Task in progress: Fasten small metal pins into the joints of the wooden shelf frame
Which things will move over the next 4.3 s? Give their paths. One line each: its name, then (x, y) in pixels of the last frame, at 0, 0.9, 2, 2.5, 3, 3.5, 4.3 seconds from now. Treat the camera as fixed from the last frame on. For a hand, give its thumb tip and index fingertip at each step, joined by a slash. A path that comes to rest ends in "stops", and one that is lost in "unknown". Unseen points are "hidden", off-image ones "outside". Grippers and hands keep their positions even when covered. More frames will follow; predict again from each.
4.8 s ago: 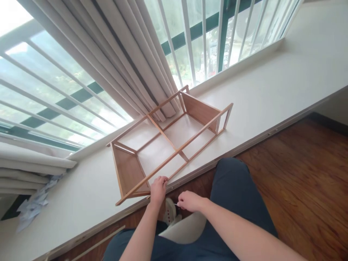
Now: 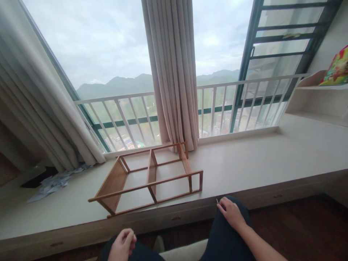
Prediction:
wooden shelf frame: (151, 177) (151, 177) (155, 172) (156, 170) (158, 170) stops
small metal hex key: (218, 202) (195, 183) hidden hidden (198, 177) (201, 177) hidden
left hand: (143, 225)/(140, 232) (195, 179)/(193, 182) (190, 173)/(194, 169) (190, 174)/(194, 171) (189, 174)/(193, 171) (187, 177)/(189, 177) (202, 182)/(202, 184)
right hand: (219, 204)/(221, 209) (194, 182)/(194, 186) (194, 174)/(192, 179) (194, 174)/(192, 179) (193, 174)/(192, 178) (198, 174)/(197, 178) (199, 184)/(194, 187)

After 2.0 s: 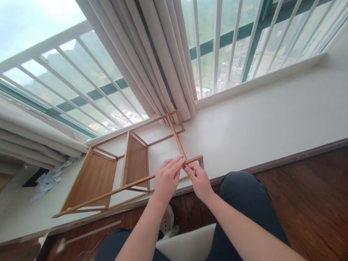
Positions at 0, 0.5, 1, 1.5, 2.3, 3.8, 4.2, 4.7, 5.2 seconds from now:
small metal hex key: hidden hidden (194, 169) (198, 170) hidden (190, 181) (190, 181) (190, 178) (191, 186)
left hand: (181, 167)/(186, 160) (180, 167)/(186, 161) (179, 168)/(186, 161) (175, 179)/(178, 176) (199, 183)/(200, 182) (189, 172)/(188, 175) (189, 172)/(190, 171) (189, 171)/(190, 171) (190, 170)/(189, 174)
right hand: (186, 168)/(185, 171) (186, 166)/(186, 170) (186, 166)/(186, 170) (192, 168)/(191, 171) (194, 188)/(186, 192) (190, 183)/(192, 183) (192, 181)/(192, 183) (193, 180)/(193, 184) (195, 178)/(193, 183)

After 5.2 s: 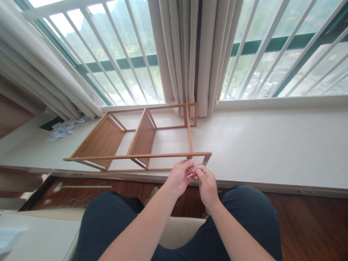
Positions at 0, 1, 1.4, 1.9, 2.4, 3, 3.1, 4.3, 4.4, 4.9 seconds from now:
right hand: (197, 169)/(193, 173) (194, 172)/(196, 175) (192, 172)/(196, 176) (194, 170)/(192, 174) (201, 168)/(195, 177) (201, 168)/(195, 175) (199, 169)/(196, 176) (189, 172)/(194, 175) (190, 171)/(194, 174) (198, 167)/(194, 174)

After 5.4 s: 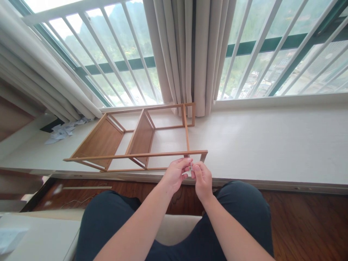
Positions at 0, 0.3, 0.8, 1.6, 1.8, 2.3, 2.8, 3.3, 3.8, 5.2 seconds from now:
right hand: (196, 166)/(193, 173) (187, 170)/(192, 174) (186, 170)/(190, 172) (195, 165)/(193, 174) (195, 165)/(193, 175) (189, 169)/(193, 175) (189, 168)/(193, 173) (188, 168)/(191, 172) (195, 166)/(191, 172) (187, 169)/(191, 171)

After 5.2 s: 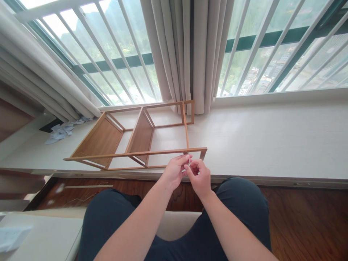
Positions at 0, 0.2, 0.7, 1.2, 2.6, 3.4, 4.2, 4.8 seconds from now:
right hand: (186, 167)/(191, 168) (185, 167)/(191, 169) (192, 164)/(190, 166) (193, 163)/(190, 167) (192, 165)/(189, 166) (195, 163)/(190, 167) (188, 166)/(192, 169) (185, 167)/(191, 169)

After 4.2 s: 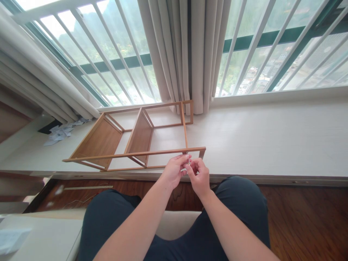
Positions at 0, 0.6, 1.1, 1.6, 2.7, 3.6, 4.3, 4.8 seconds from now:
right hand: (187, 166)/(191, 169) (185, 167)/(190, 168) (185, 166)/(190, 168) (192, 164)/(189, 167) (186, 166)/(192, 168) (185, 165)/(191, 168) (192, 163)/(190, 171) (193, 161)/(192, 171)

